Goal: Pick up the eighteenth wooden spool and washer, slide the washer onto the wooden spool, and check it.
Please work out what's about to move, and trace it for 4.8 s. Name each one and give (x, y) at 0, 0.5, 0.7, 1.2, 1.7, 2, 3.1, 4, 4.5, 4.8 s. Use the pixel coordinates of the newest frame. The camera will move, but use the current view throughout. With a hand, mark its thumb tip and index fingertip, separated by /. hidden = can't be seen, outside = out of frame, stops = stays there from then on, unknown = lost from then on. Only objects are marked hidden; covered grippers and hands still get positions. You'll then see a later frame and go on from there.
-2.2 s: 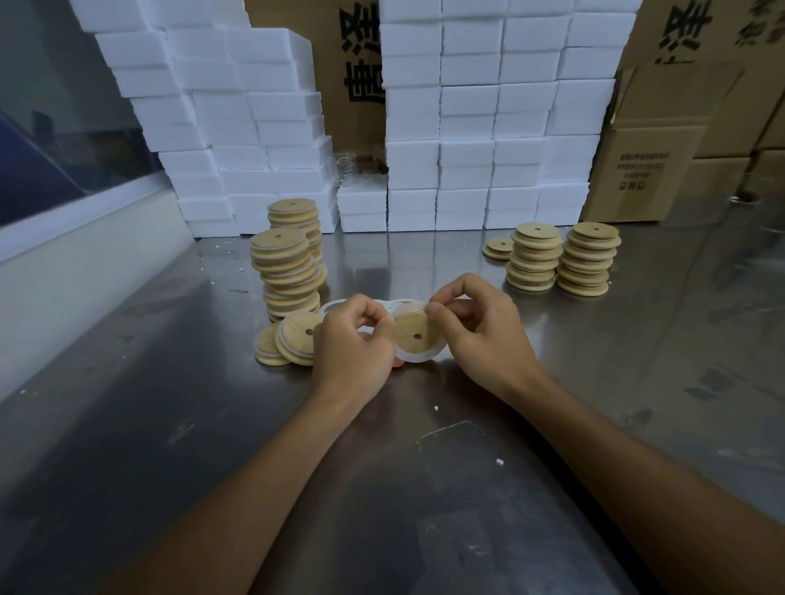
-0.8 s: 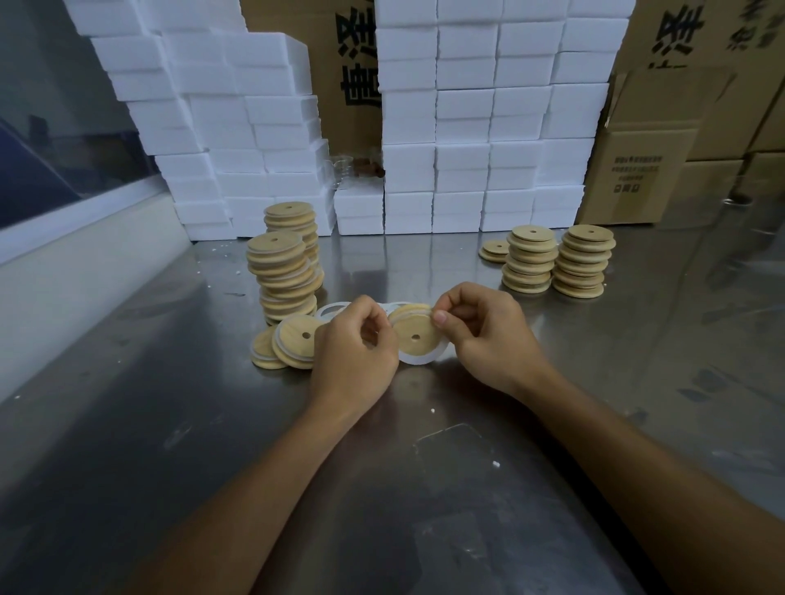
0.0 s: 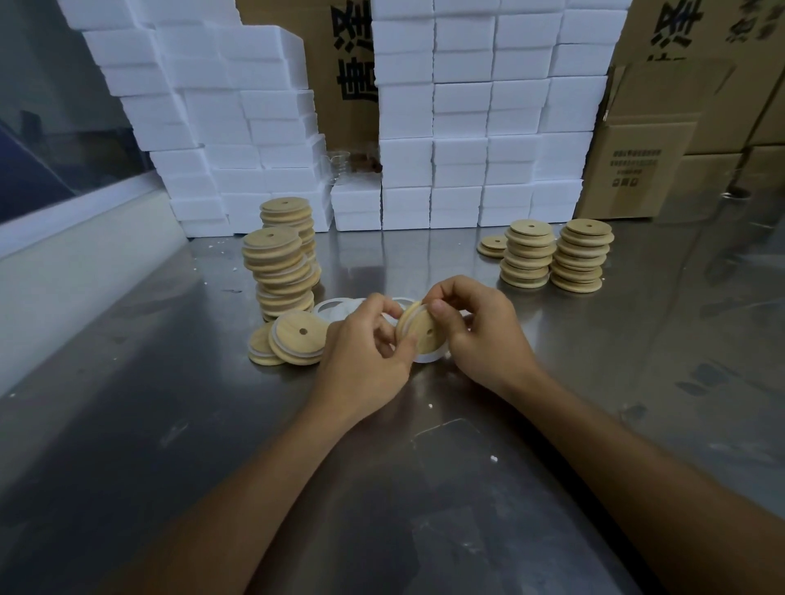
wooden spool: (421, 329) (412, 330) (410, 324) (407, 343) (402, 334) (400, 329) (408, 347) (395, 328) (400, 335) (383, 311)
translucent white washer: (424, 334) (417, 334) (415, 327) (416, 354) (409, 342) (406, 336) (416, 350) (399, 330) (402, 335) (383, 311)
left hand: (417, 333)/(403, 326) (421, 320)/(386, 351) (417, 312)/(388, 337) (424, 337)/(401, 371) (420, 317)/(399, 355) (416, 312)/(390, 361) (433, 340)/(402, 360) (410, 313)/(391, 350) (417, 309)/(402, 351) (387, 286)/(379, 330)
right hand: (435, 304)/(426, 309) (427, 300)/(430, 312) (426, 297)/(429, 306) (405, 314)/(403, 324) (416, 298)/(412, 317) (418, 293)/(412, 318) (413, 302)/(409, 325) (410, 294)/(405, 321) (416, 298)/(413, 312) (402, 309)/(407, 318)

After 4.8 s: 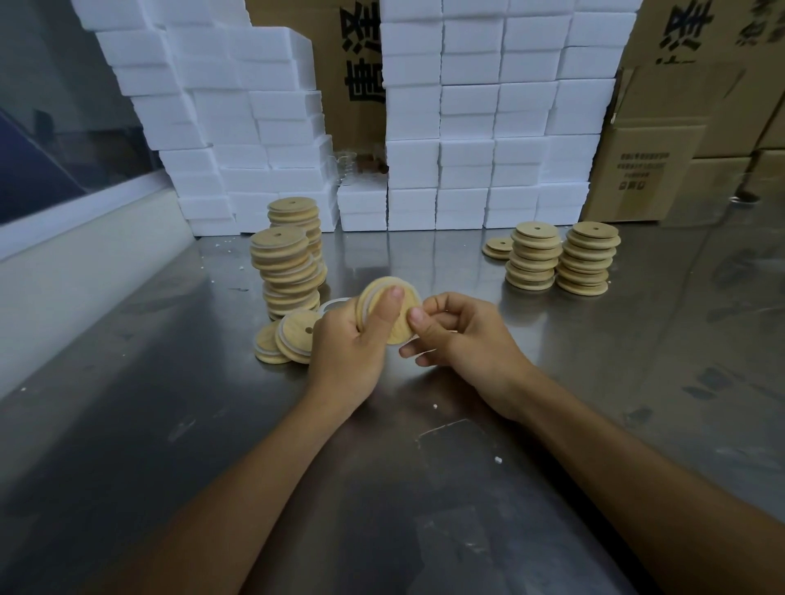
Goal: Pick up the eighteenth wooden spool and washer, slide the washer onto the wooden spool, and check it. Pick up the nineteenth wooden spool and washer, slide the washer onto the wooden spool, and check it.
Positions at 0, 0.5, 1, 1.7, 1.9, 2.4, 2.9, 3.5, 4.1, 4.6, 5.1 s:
wooden spool: (389, 310) (411, 301) (410, 300) (415, 287) (415, 289) (409, 320) (398, 311) (273, 224) stops
translucent white washer: (389, 310) (411, 296) (410, 295) (415, 287) (415, 288) (409, 317) (398, 308) (273, 228) hidden hidden hidden
left hand: (394, 286)/(385, 330) (389, 305)/(379, 322) (390, 310)/(381, 322) (395, 313)/(409, 326) (390, 306)/(393, 321) (390, 307)/(386, 311) (359, 298)/(367, 307) (262, 234)/(270, 235) (275, 245)/(279, 250) (427, 342)/(416, 353) (396, 333)/(385, 323)
right hand: (408, 310)/(413, 318) (434, 296)/(435, 298) (437, 296)/(435, 295) (438, 286)/(443, 296) (434, 289)/(444, 298) (427, 310)/(435, 313) (418, 304)/(430, 312) (414, 307)/(426, 321) (430, 294)/(438, 312) (511, 265)/(532, 225) (531, 253)/(544, 233)

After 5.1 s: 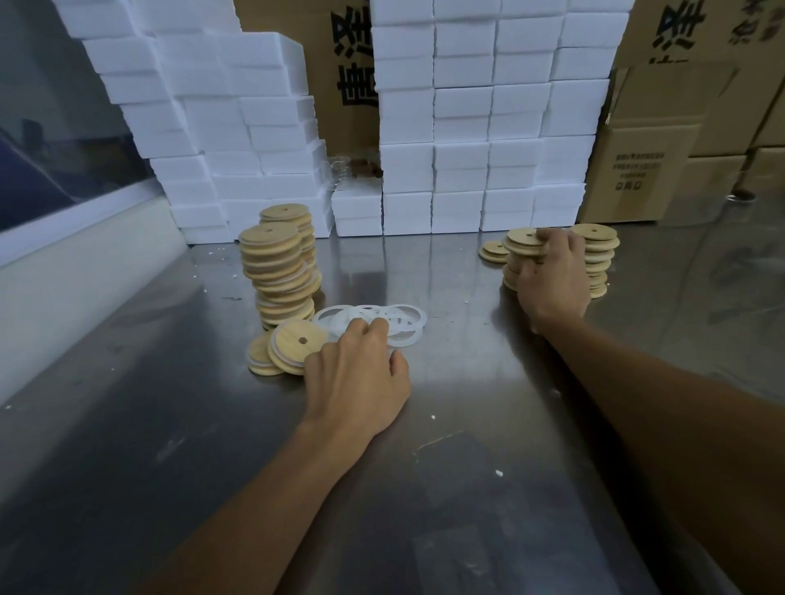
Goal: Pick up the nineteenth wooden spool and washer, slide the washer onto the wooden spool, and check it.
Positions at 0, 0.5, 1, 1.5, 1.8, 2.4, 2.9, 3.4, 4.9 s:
wooden spool: (527, 239) (447, 277) (457, 299) (419, 342) (419, 337) (419, 335) (411, 342) (413, 339) (424, 352)
translucent white washer: hidden hidden (408, 324) (418, 339) (423, 324) (417, 324) (412, 333) (413, 335) (438, 354)
left hand: (392, 342)/(381, 331) (404, 343)/(409, 343) (382, 317)/(400, 298) (394, 308)/(387, 302) (397, 320)/(400, 321) (392, 329)/(394, 327) (390, 319)/(394, 321) (383, 323)/(386, 328) (450, 357)/(393, 391)
right hand: (528, 257)/(541, 236) (450, 282)/(453, 265) (481, 289)/(458, 278) (412, 309)/(418, 323) (416, 302)/(418, 314) (424, 300)/(424, 299) (416, 305)/(415, 310) (423, 309)/(424, 316) (429, 319)/(420, 325)

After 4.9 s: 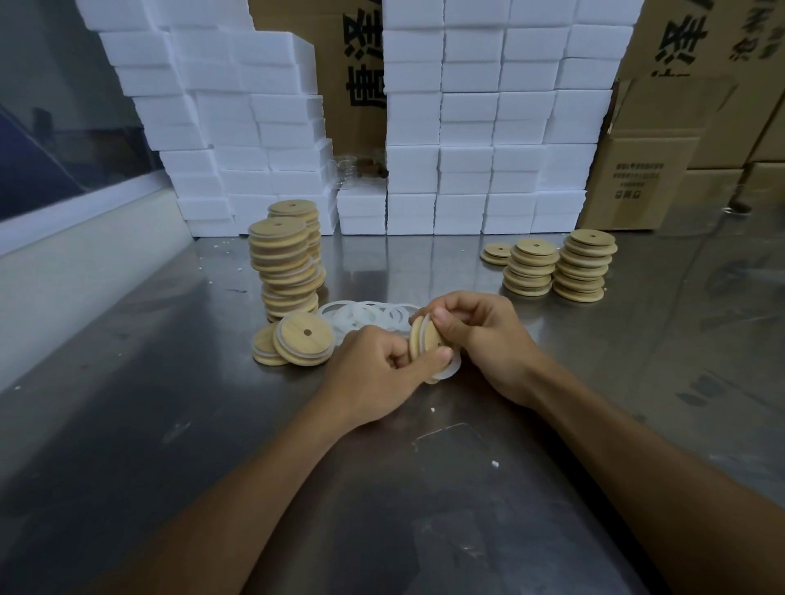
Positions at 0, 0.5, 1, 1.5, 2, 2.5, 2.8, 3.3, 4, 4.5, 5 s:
wooden spool: (428, 342) (423, 331) (417, 320) (409, 341) (399, 325) (398, 327) (398, 339) (394, 328) (419, 316) (412, 316) (403, 281)
translucent white washer: (439, 348) (431, 333) (421, 320) (416, 342) (403, 326) (402, 327) (403, 341) (395, 328) (418, 314) (411, 316) (402, 281)
left hand: (451, 351)/(395, 383) (432, 331)/(394, 379) (421, 317)/(413, 354) (426, 327)/(411, 363) (407, 308)/(401, 345) (411, 316)/(401, 353) (418, 320)/(415, 336) (406, 309)/(400, 341) (401, 319)/(395, 309) (379, 318)/(384, 333) (389, 312)/(398, 318)
right hand: (431, 315)/(422, 321) (428, 297)/(420, 317) (432, 297)/(428, 304) (422, 310)/(423, 320) (419, 299)/(416, 316) (422, 302)/(422, 312) (416, 303)/(411, 327) (417, 305)/(408, 333) (426, 301)/(433, 299) (422, 300)/(431, 301) (413, 299)/(408, 315)

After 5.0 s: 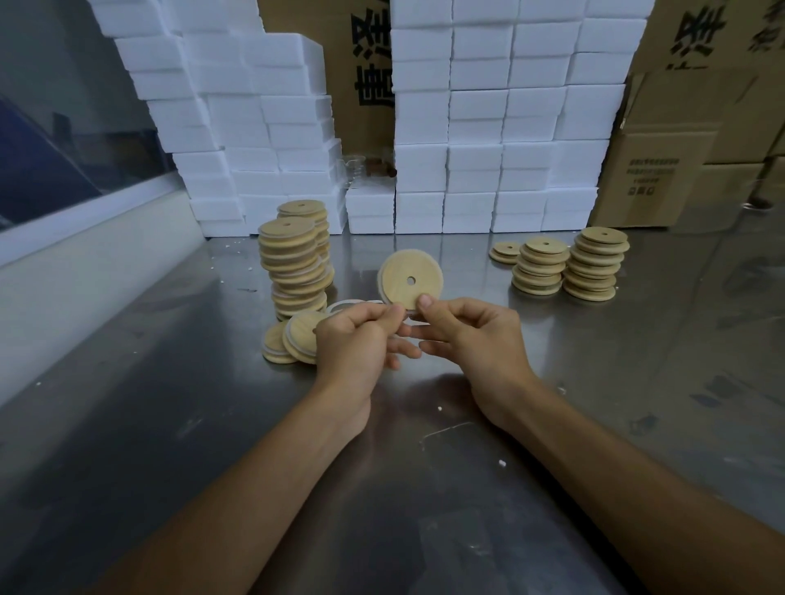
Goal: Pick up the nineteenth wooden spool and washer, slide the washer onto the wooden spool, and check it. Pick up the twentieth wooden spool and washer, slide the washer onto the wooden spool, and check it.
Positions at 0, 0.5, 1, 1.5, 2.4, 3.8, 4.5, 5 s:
wooden spool: (411, 280) (416, 283) (414, 308) (404, 311) (431, 322) (321, 318) (317, 324) (302, 321)
translucent white washer: (410, 280) (414, 283) (414, 308) (404, 313) (432, 323) (321, 322) (316, 330) (302, 328)
wooden spool with fitted washer: (278, 343) (278, 343) (278, 343) (278, 343) (278, 343) (278, 343) (293, 353) (300, 358)
left hand: (397, 311)/(405, 317) (404, 314)/(409, 328) (391, 330)/(389, 345) (375, 324)/(372, 340) (398, 311)/(397, 319) (294, 301)/(293, 312) (286, 310)/(289, 313) (277, 303)/(277, 303)
right hand: (421, 298)/(415, 314) (419, 294)/(421, 317) (423, 300)/(443, 302) (412, 324)/(418, 290) (403, 330)/(421, 296) (436, 313)/(429, 316) (318, 366)/(334, 306) (319, 372)/(319, 317)

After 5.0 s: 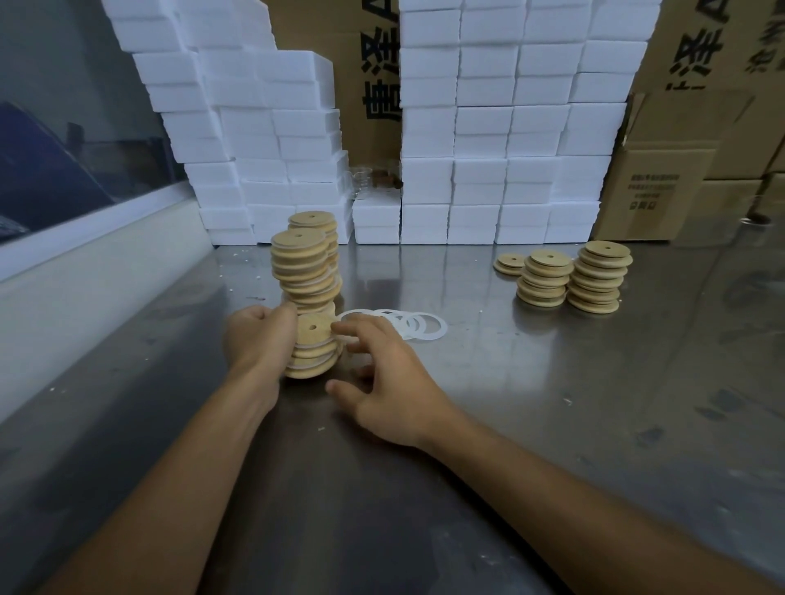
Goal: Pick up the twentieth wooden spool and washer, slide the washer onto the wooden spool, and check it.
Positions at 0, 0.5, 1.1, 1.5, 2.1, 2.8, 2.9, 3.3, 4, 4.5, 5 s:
wooden spool: (549, 261) (549, 261) (549, 261) (544, 261) (539, 266) (510, 272) (498, 299) (473, 336) (441, 337) (437, 347) (432, 347)
translucent white washer: hidden hidden hidden hidden hidden hidden (423, 333) (449, 331) (439, 342) (436, 344) (430, 349)
left hand: (287, 312)/(288, 312) (278, 307)/(276, 321) (412, 348)/(399, 344) (381, 341)/(387, 340) (385, 349)/(405, 335) (418, 339)/(416, 340) (414, 328)/(416, 330) (419, 318)/(421, 334) (426, 324)/(411, 325) (415, 323)/(413, 331) (399, 324)/(405, 330)
right hand: (329, 381)/(330, 327) (325, 390)/(321, 376) (512, 295)/(536, 251) (535, 289)/(547, 264) (544, 290)/(547, 259) (524, 287)/(509, 257) (511, 302)/(492, 282) (468, 304)/(466, 332) (443, 314)/(432, 298) (442, 319)/(438, 318) (446, 331)/(445, 330)

